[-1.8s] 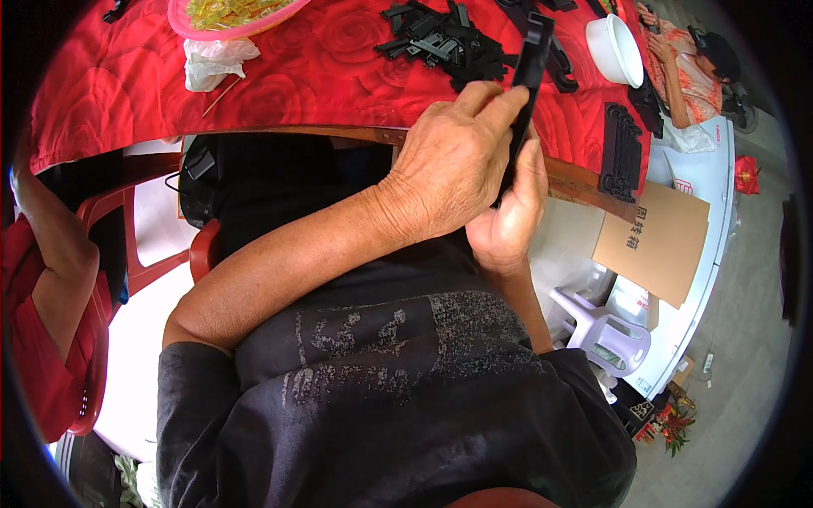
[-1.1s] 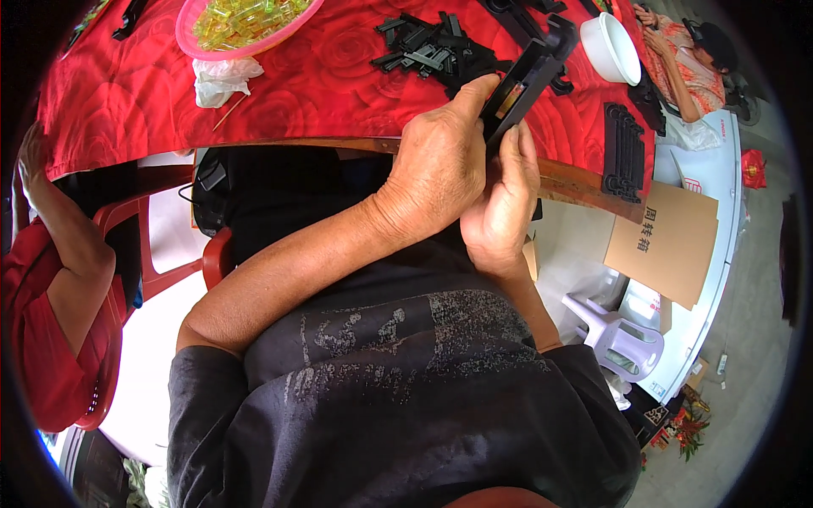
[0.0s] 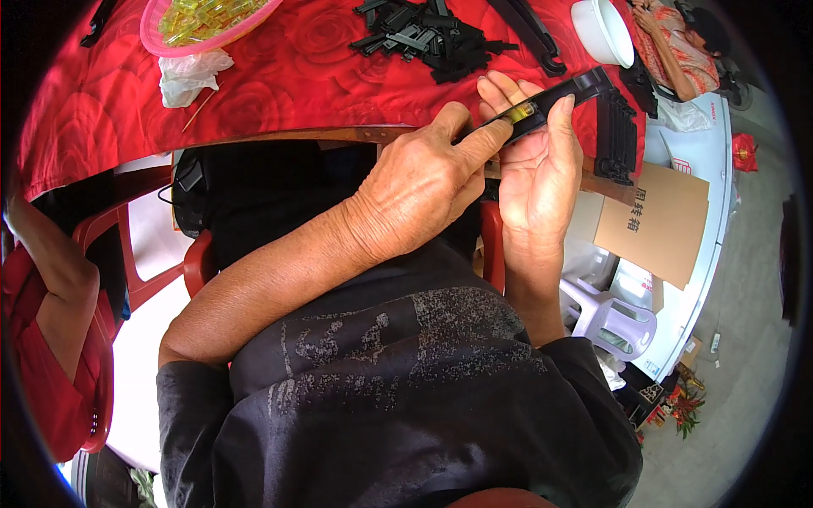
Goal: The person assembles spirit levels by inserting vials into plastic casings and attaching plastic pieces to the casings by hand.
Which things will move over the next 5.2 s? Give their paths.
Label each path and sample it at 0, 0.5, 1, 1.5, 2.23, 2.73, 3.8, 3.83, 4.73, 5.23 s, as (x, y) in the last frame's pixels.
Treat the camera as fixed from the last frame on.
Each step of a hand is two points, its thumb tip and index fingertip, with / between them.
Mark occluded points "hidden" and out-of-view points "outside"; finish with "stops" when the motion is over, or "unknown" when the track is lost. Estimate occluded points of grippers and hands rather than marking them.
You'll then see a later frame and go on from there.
black plastic spirit level casing with yellow vial: (521, 116) (529, 109) (517, 120) (516, 121) (498, 125) (493, 118) (462, 112) (465, 114) (469, 110) (472, 112)
small flat black plastic piece: hidden hidden hidden hidden hidden hidden (367, 50) (372, 55) (454, 87) (447, 102)
left hand: (471, 164)/(504, 124) (471, 161)/(523, 106) (467, 176)/(498, 129) (471, 177)/(501, 131) (463, 180)/(481, 137) (458, 163)/(464, 118) (352, 56)/(344, 50) (357, 58)/(351, 53) (444, 93)/(444, 88) (434, 103)/(431, 107)
right hand: (577, 97)/(526, 82) (568, 96)/(521, 84) (565, 98)/(517, 91) (564, 96)/(516, 101) (529, 105)/(496, 104) (499, 116)/(483, 110) (497, 108)/(452, 95) (498, 109)/(454, 97) (499, 110)/(468, 94) (499, 113)/(472, 86)

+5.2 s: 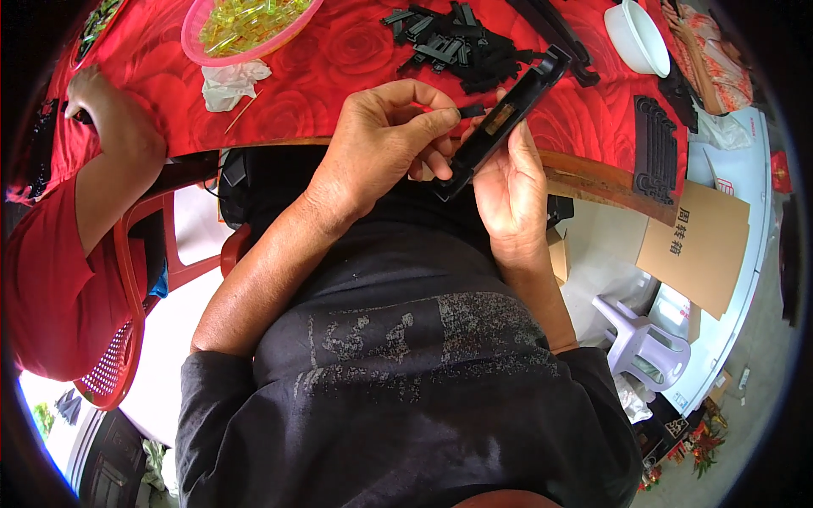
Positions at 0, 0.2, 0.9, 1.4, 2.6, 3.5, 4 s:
small flat black plastic piece: (469, 112) (473, 115) (482, 123) (481, 123) (485, 126) stops
left hand: (455, 113)/(455, 117) (456, 111)/(457, 115) (467, 131)/(456, 130) (466, 127)/(454, 131) (469, 132)/(459, 136) stops
right hand: (527, 123)/(501, 97) (523, 122)/(503, 98) (513, 129)/(496, 92) (513, 133)/(497, 93) (522, 135)/(499, 101) stops

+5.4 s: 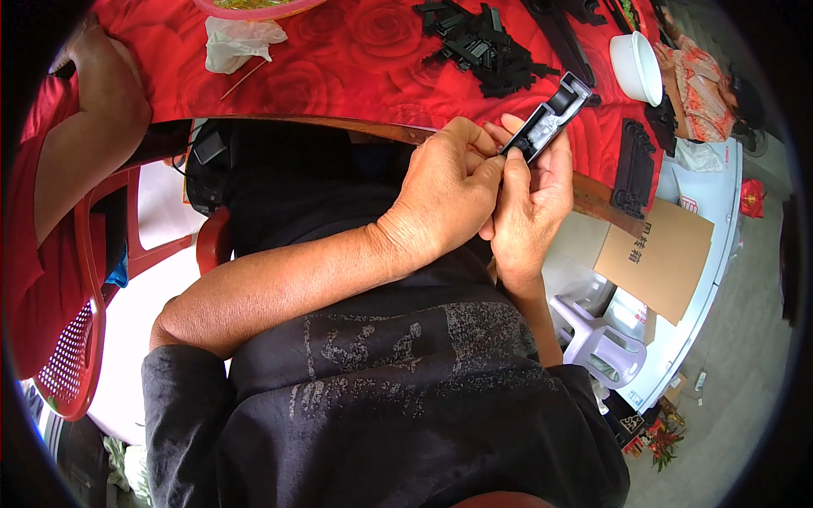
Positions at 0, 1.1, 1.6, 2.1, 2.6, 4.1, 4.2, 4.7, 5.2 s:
black plastic spirit level casing with yellow vial: (522, 146) (526, 154) (503, 183) (481, 200) (484, 201) (490, 230) (493, 225) (493, 229) (502, 228)
small flat black plastic piece: (516, 149) hidden (499, 173) (478, 199) (485, 203) (490, 233) (492, 230) (493, 233) (501, 233)
left hand: (493, 164)/(492, 165) (502, 172)/(502, 172) (488, 138)/(518, 111) (450, 188)/(461, 175) (450, 189)/(454, 175) (468, 234)/(470, 216) (469, 234)/(472, 215) (473, 239)/(474, 225) (483, 236)/(477, 224)
right hand: (512, 150)/(532, 116) (520, 157)/(529, 116) (502, 178)/(493, 127) (484, 204)/(465, 152) (520, 215)/(499, 178) (512, 234)/(505, 218) (514, 232)/(507, 215) (514, 236)/(506, 221) (521, 232)/(514, 217)

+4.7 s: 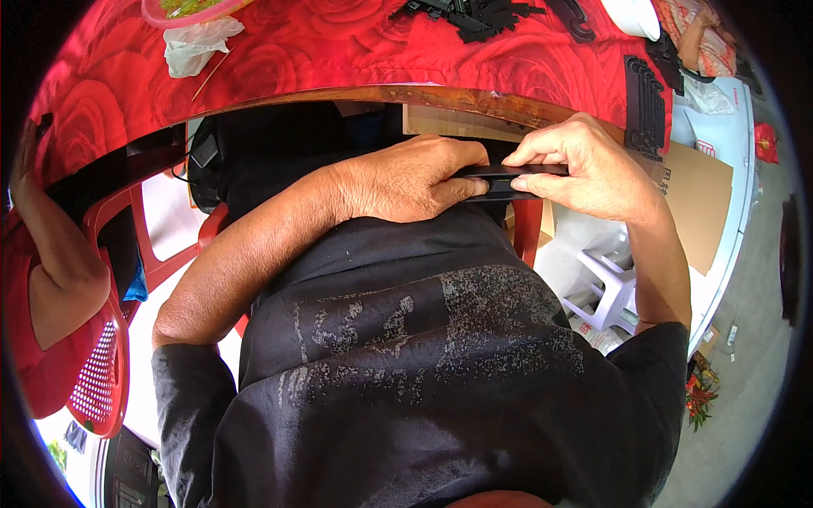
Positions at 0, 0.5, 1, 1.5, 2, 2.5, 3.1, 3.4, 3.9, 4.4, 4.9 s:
black plastic spirit level casing with yellow vial: (499, 180) (509, 179) (517, 171) (524, 173) (526, 174) (523, 170) (523, 163) (524, 157) (515, 152) (512, 171) (509, 174)
small flat black plastic piece: (499, 185) (509, 184) (518, 178) (525, 181) (526, 182) hidden hidden hidden hidden (513, 176) (505, 177)
left hand: (479, 194)/(479, 180) (490, 190)/(482, 178) (497, 182)/(487, 170) (502, 185)/(498, 165) (510, 188)/(509, 163) (513, 186)/(494, 169) (516, 180)/(504, 163) (516, 174)/(502, 159) (511, 171)/(498, 154) (501, 181)/(505, 163) (493, 186)/(501, 159)
right hand: (522, 186)/(512, 171) (530, 181)/(520, 165) (536, 177)/(525, 159) (546, 178)/(519, 156) (541, 177)/(532, 153) (541, 175)/(537, 153) (549, 170)/(532, 147) (552, 162)/(526, 137) (542, 157)/(513, 138) (536, 168)/(517, 149) (526, 182)/(518, 160)

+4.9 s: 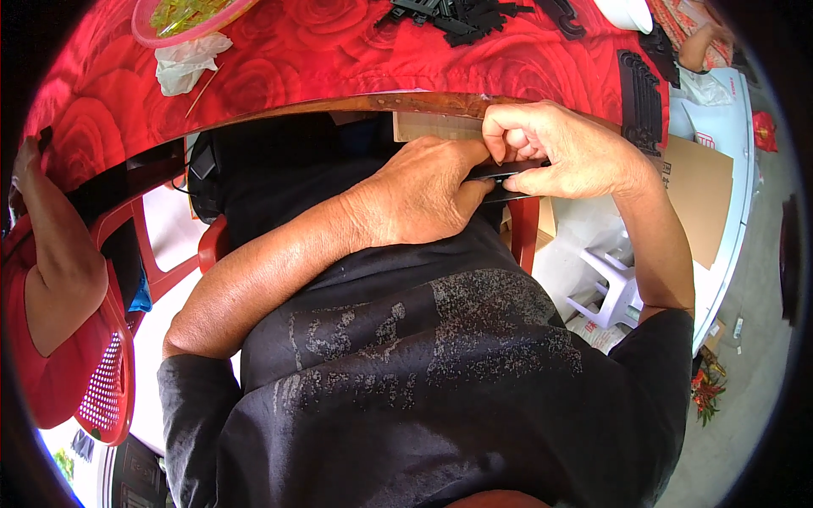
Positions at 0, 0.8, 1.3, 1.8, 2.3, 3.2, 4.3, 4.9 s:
black plastic spirit level casing with yellow vial: (498, 178) (482, 177) (488, 167) (464, 160) (479, 164) (490, 161) (481, 171) (490, 164)
small flat black plastic piece: (495, 181) (482, 182) (472, 174) (462, 167) (480, 170) (491, 168) hidden (491, 171)
left hand: (483, 191)/(490, 162) (455, 186)/(459, 175) (460, 182)/(473, 153) (431, 167)/(438, 149) (452, 176)/(454, 154) (463, 172)/(468, 150) (463, 187)/(457, 169) (460, 172)/(470, 154)
right hand: (516, 184)/(506, 163) (513, 175)/(511, 159) (497, 188)/(491, 153) (486, 174)/(495, 159) (499, 175)/(508, 161) (511, 175)/(523, 159) (496, 185)/(504, 170) (508, 176)/(515, 160)

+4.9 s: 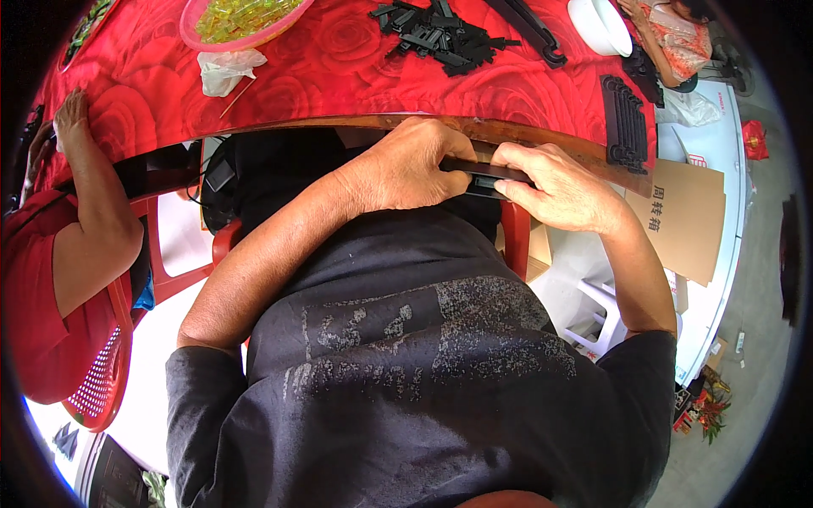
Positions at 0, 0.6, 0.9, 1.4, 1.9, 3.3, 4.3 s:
black plastic spirit level casing with yellow vial: (481, 177) (477, 178) (474, 176) (489, 175) (495, 180) (467, 155) (569, 129)
small flat black plastic piece: (483, 183) (485, 182) (486, 181) (488, 180) (494, 187) (471, 156) hidden
left hand: (455, 183)/(464, 168) (459, 186)/(465, 169) (460, 187)/(460, 170) (459, 183)/(457, 167) (473, 193)/(464, 177) (435, 162)/(437, 149) (445, 173)/(455, 136)
right hand: (498, 186)/(504, 174) (486, 187)/(492, 173) (488, 187)/(489, 174) (513, 179)/(511, 169) (510, 183)/(496, 166) (500, 164)/(497, 157) (581, 152)/(574, 140)

